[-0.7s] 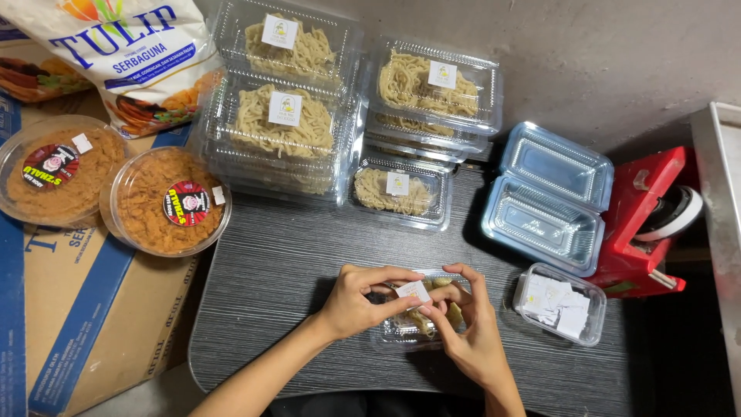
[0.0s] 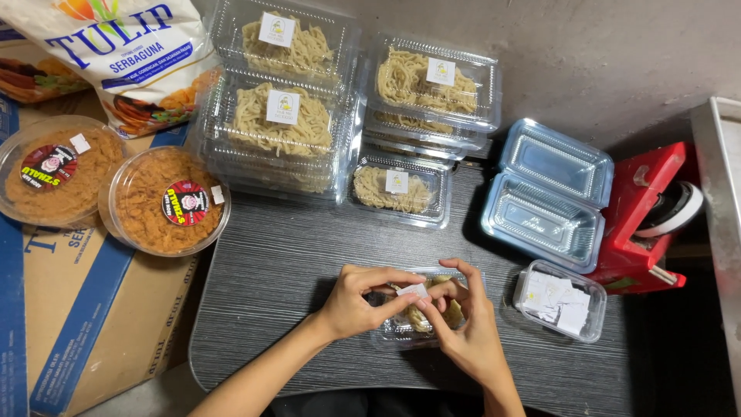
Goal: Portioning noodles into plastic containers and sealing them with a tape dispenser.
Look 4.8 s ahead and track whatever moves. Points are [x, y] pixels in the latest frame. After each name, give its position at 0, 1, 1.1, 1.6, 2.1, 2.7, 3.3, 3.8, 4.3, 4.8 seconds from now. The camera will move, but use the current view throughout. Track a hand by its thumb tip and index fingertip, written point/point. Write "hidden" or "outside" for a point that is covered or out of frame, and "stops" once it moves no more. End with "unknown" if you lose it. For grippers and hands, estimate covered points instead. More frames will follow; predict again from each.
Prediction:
small white square label: [413, 293] [431, 306] [439, 309] [469, 312] [452, 301] stops
left hand: [416, 298]/[421, 280] [421, 311]/[424, 275] [425, 322]/[424, 273] [467, 313]/[469, 307] [443, 301]/[441, 297] stops
right hand: [419, 301]/[439, 266] [438, 313]/[463, 266] [445, 314]/[469, 269] [462, 315]/[481, 273] [670, 267]/[673, 269] [685, 258]/[684, 263] [658, 281]/[705, 284] [664, 287]/outside [665, 288]/outside [666, 287]/[729, 285]

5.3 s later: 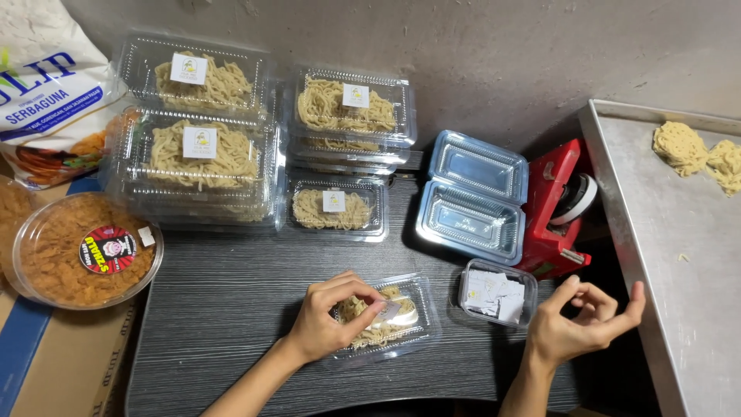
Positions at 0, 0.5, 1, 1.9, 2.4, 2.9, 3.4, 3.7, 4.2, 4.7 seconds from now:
small white square label: [389, 310] [381, 312] [379, 312] [378, 312] [379, 318] stops
left hand: [382, 307]/[382, 304] [382, 311]/[386, 291] [378, 308]/[384, 291] [379, 311]/[382, 294] [382, 320]/[386, 300] [382, 317]/[385, 294] [363, 301]/[374, 300] [379, 317]/[373, 304] stops
right hand: [582, 281]/[640, 285] [400, 325]/[422, 277] [394, 322]/[412, 280] [388, 321]/[409, 279] [388, 324]/[404, 284] [388, 329]/[400, 306] [399, 320]/[399, 325] [393, 321]/[397, 332] [405, 340]/[390, 329] [400, 327]/[401, 318]

